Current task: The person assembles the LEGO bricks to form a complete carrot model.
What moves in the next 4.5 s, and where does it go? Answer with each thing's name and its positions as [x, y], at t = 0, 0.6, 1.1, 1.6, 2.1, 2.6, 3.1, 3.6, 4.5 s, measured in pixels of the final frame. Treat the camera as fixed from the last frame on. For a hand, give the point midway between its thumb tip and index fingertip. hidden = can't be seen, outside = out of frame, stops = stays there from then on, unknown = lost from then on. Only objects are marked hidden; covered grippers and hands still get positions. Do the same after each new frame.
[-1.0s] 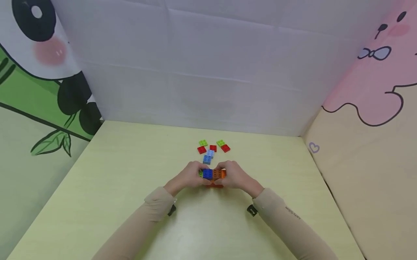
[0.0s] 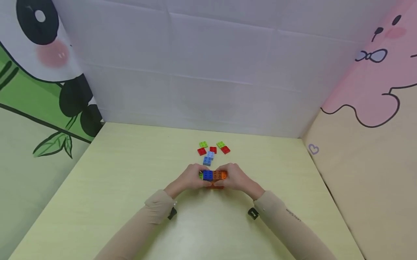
left hand: [206, 179] [206, 178] [206, 179] [203, 164] [202, 160] [202, 161] [203, 164] [202, 163] [207, 164]

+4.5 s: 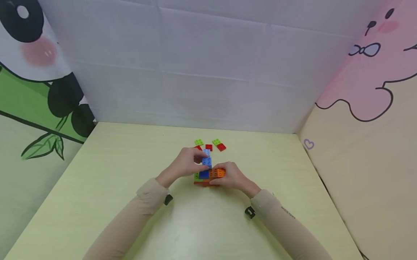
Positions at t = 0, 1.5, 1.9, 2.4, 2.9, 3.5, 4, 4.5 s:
medium blue square brick: [207, 162] [209, 169] stops
left hand: [203, 163] [206, 171] stops
right hand: [204, 176] [204, 176] [204, 176] [204, 176] [204, 176] [204, 176] [204, 177] [208, 162]

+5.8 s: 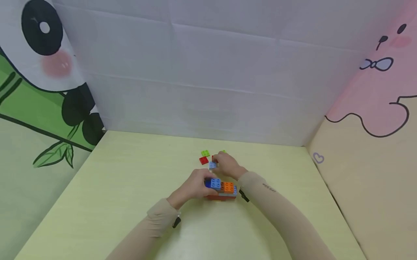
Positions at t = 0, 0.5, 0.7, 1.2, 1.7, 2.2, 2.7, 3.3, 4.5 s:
pale blue square brick: [212, 165] [218, 169] [221, 169] [224, 170] [227, 169] [227, 178] [227, 183] stops
right hand: [207, 166] [211, 169] [214, 169] [217, 170] [218, 170] [219, 179] [218, 184] stops

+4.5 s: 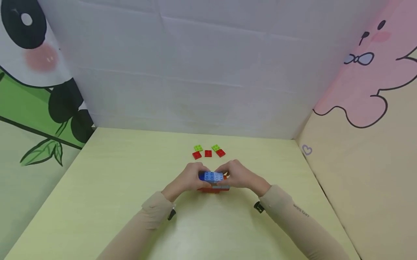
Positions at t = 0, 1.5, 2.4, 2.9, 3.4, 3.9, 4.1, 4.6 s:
red square brick: [221, 153] [221, 153] [219, 153] [221, 153] [223, 155] [225, 156] [226, 156] [228, 158]
right hand: [210, 180] [208, 174] [214, 154] [214, 154] [216, 156] [217, 157] [218, 156] [219, 160]

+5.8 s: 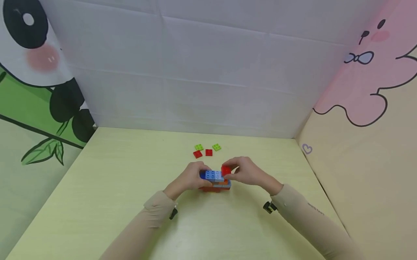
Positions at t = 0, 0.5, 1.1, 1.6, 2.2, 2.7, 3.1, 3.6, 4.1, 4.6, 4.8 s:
left hand: [207, 178] [207, 178] [207, 179] [206, 179] [206, 179] [207, 179] [206, 179] [206, 178] [207, 177] [190, 152] [191, 153]
right hand: [217, 171] [217, 174] [215, 175] [214, 176] [213, 177] stops

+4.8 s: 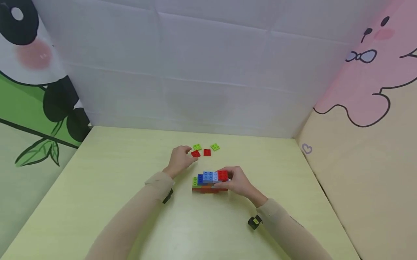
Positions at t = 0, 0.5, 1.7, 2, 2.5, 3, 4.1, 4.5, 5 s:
red square brick: [195, 154] [196, 154] [199, 160] [199, 163] [202, 171] stops
left hand: [190, 153] [191, 154] [196, 159] [197, 163] [201, 172] [201, 175] stops

